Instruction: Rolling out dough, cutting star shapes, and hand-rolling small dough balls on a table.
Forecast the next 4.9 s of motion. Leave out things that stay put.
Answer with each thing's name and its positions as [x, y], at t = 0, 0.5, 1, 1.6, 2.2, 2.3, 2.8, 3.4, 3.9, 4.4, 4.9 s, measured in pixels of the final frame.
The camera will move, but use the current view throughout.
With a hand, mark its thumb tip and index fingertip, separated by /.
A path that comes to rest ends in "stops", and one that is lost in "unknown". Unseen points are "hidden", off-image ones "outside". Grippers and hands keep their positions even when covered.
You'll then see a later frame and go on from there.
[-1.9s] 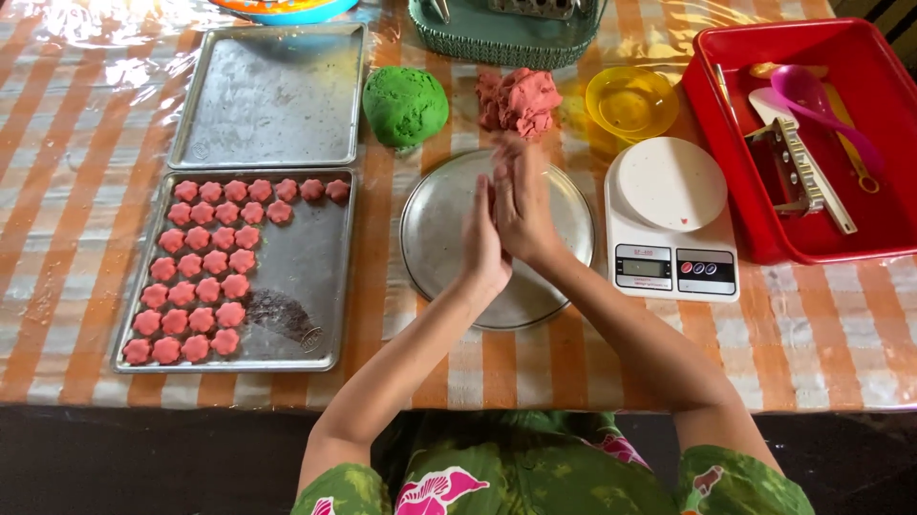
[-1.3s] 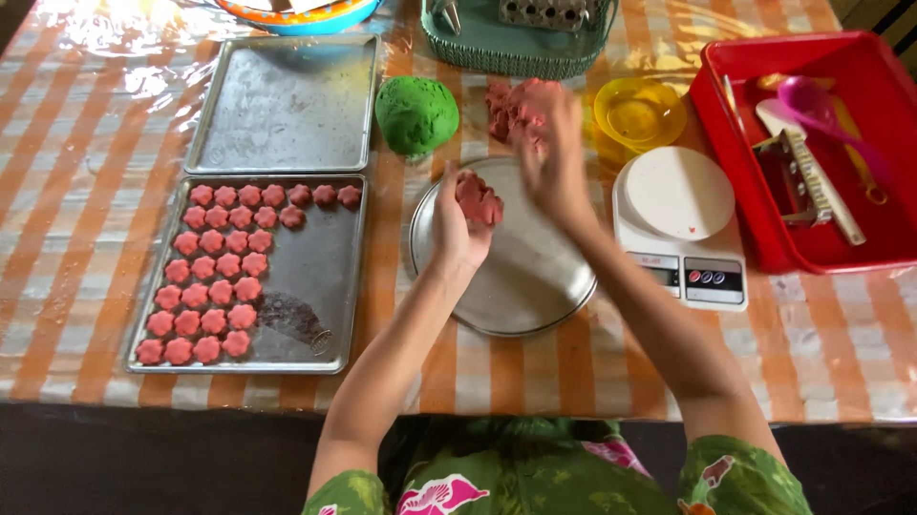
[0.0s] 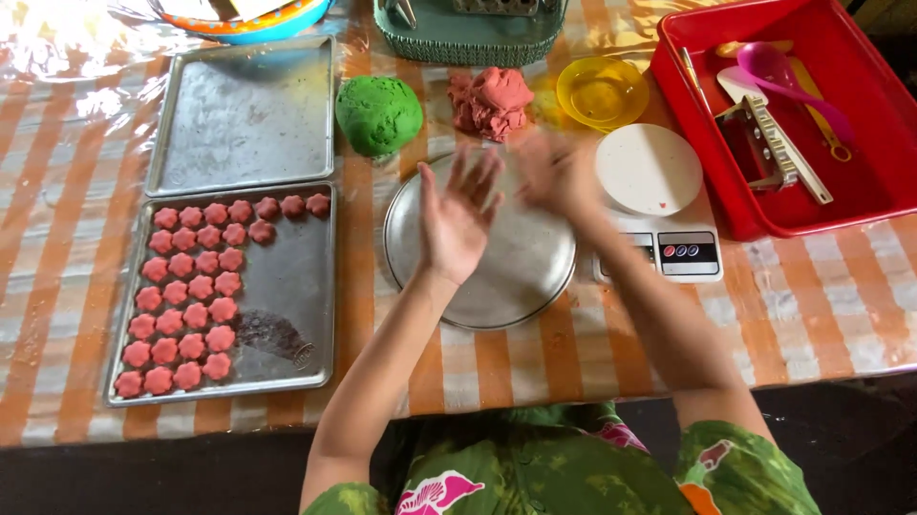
small ball of pink dough: hidden [654, 160] [650, 146] [558, 161] [462, 177] [462, 187] [436, 197] [458, 207] [451, 226] [497, 186] [468, 193]
left hand: [421, 162]/[470, 143] [432, 165]/[457, 150] [438, 167]/[457, 153] [427, 161]/[484, 144] [455, 168]/[480, 156] [457, 170]/[481, 158] [399, 153]/[425, 195] [424, 160]/[456, 201] [405, 171]/[431, 156] [508, 194]/[495, 165] [457, 169]/[471, 171]
right hand: [527, 136]/[517, 158] [632, 119]/[624, 102] [637, 182]/[632, 157] [423, 253]/[439, 216] [460, 169]/[455, 164] [471, 163]/[450, 152] [463, 173]/[455, 169] [460, 170]/[472, 211] [455, 193]/[444, 209] [520, 118]/[481, 168] [477, 159]/[485, 175]

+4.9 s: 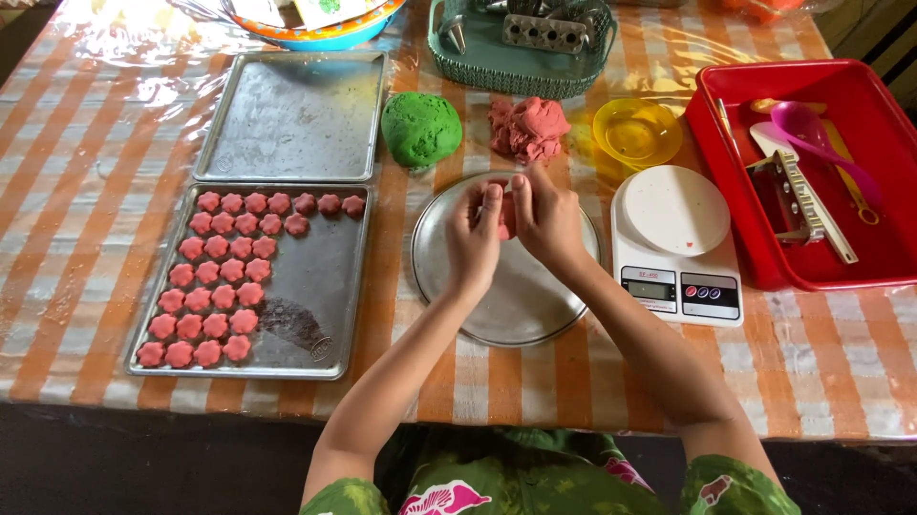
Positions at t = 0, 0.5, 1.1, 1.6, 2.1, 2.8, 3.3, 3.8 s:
small ball of pink dough: [503, 210] [503, 239] [512, 243] [489, 222] [490, 225] [476, 220] [482, 197] [490, 206]
left hand: [497, 186]/[509, 190] [480, 190]/[494, 229] [496, 193]/[519, 231] [463, 189]/[490, 208] [455, 181]/[477, 212] [456, 168]/[485, 198] [447, 169]/[483, 177] [471, 178]/[486, 190]
right hand: [516, 179]/[521, 195] [505, 180]/[502, 219] [559, 175]/[528, 169] [511, 201]/[505, 210] [507, 181]/[495, 219] [485, 230]/[509, 215] [480, 221]/[498, 193] [479, 220]/[512, 201]

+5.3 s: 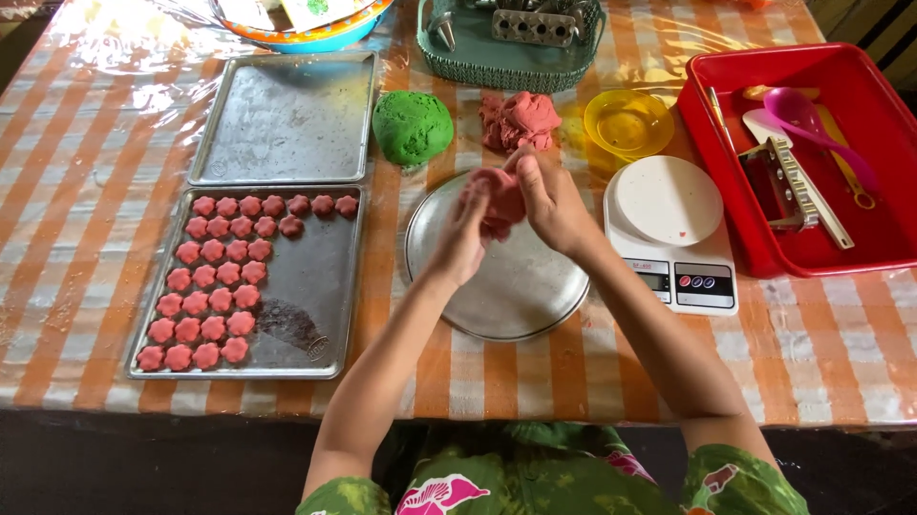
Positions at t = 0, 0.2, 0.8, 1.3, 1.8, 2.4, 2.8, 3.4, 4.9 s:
small ball of pink dough: [499, 200] [479, 186] [505, 182] [503, 195] [487, 201] [493, 242] [475, 240] [492, 212] [478, 189]
left hand: [487, 179]/[508, 187] [477, 177]/[484, 180] [511, 232]/[496, 158] [518, 206]/[516, 179] [470, 180]/[481, 198] [458, 191]/[478, 188] [434, 190]/[434, 140] [496, 199]/[505, 214] [447, 172]/[476, 183]
right hand: [524, 154]/[501, 176] [486, 200]/[500, 184] [510, 196]/[514, 189] [506, 201]/[521, 182] [480, 198]/[497, 201] [476, 199]/[501, 239] [470, 199]/[470, 241] [491, 176]/[517, 212] [460, 223]/[502, 191]

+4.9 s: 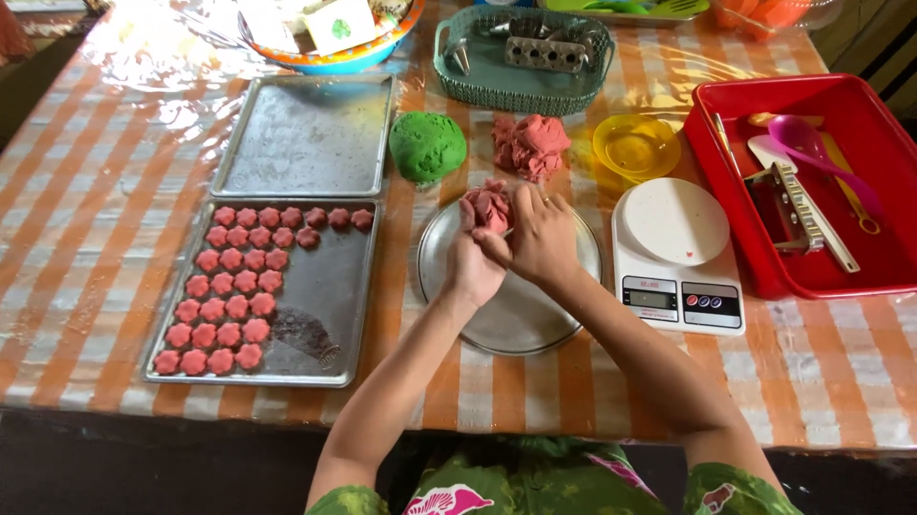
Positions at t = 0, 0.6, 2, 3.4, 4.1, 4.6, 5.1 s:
small ball of pink dough: [490, 209] [496, 227] [481, 226] [495, 240] [489, 236] [507, 226] [487, 208]
left hand: [461, 192]/[489, 203] [487, 195]/[503, 202] [464, 194]/[482, 202] [477, 199]/[494, 201] [462, 198]/[505, 200] [543, 220]/[526, 192] [519, 211]/[499, 193]
right hand: [472, 240]/[513, 211] [500, 199]/[513, 188] [501, 200]/[490, 195] [492, 206]/[506, 228] [477, 226]/[499, 254] [537, 169]/[503, 179] [502, 190]/[489, 183]

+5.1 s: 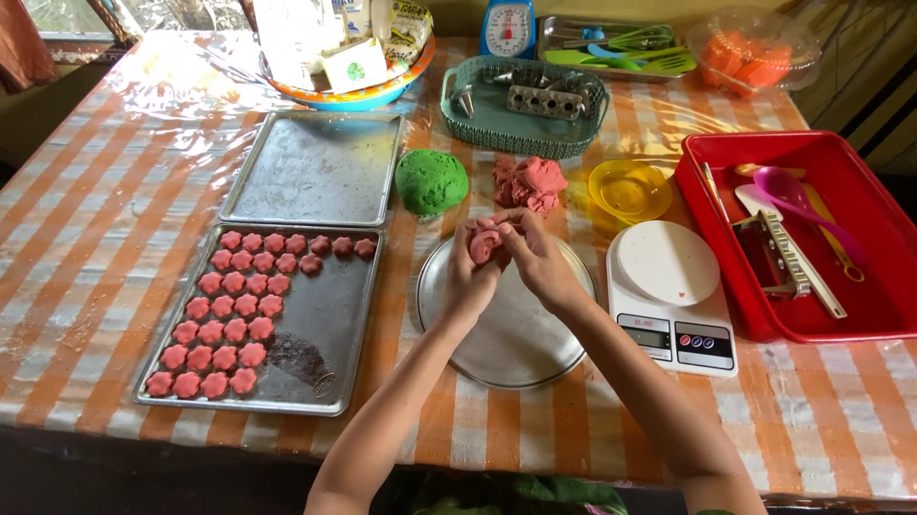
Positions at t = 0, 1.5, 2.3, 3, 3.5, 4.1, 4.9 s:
small ball of pink dough: [487, 240] [492, 252] [503, 267] [499, 278] [495, 260] [493, 256] [502, 255]
left hand: [517, 245]/[499, 227] [488, 245]/[493, 225] [519, 288]/[513, 244] [516, 287]/[513, 242] [498, 246]/[501, 231] [484, 251]/[506, 230] [463, 231]/[481, 196]
right hand: [502, 224]/[490, 217] [525, 214]/[499, 220] [504, 207]/[489, 261] [478, 271]/[474, 229] [505, 231]/[486, 214] [490, 248]/[481, 247] [496, 229]/[498, 258]

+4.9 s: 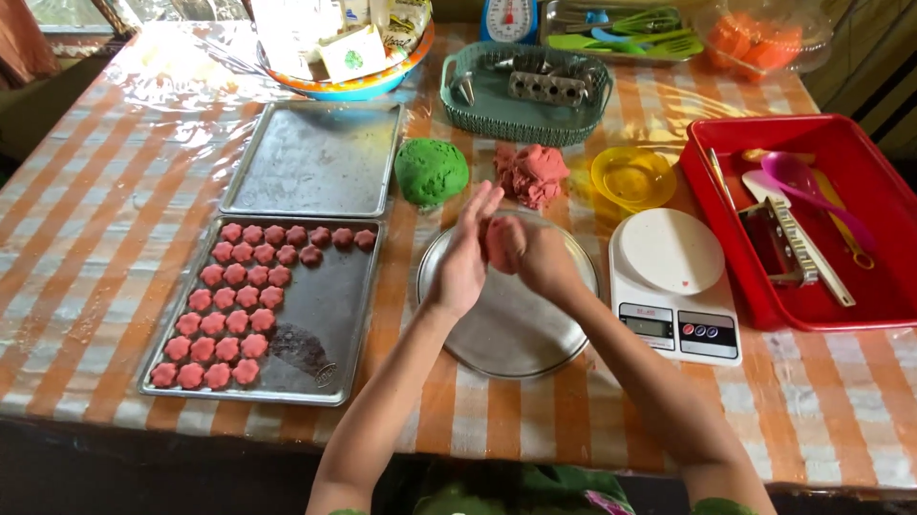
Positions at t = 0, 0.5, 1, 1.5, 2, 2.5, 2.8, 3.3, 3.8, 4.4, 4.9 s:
small ball of pink dough: [503, 243] [504, 248] [513, 255] [514, 271] [525, 245] [496, 259] [496, 271] [502, 278] [517, 276] [495, 267] [521, 275]
left hand: [463, 219]/[481, 183] [545, 278]/[510, 214] [511, 261]/[515, 236] [517, 276]/[505, 246] [537, 280]/[542, 204] [477, 227]/[497, 251] [474, 227]/[491, 262] [500, 241]/[493, 249] [505, 232]/[509, 263] [485, 229]/[496, 218] [508, 322]/[465, 269]
right hand: [496, 216]/[499, 246] [517, 191]/[471, 217] [529, 197]/[513, 179] [490, 192]/[476, 257] [561, 187]/[531, 236] [511, 226]/[512, 254] [515, 221]/[510, 260] [497, 213]/[484, 256] [552, 203]/[524, 260] [478, 251]/[478, 211] [512, 268]/[488, 225]

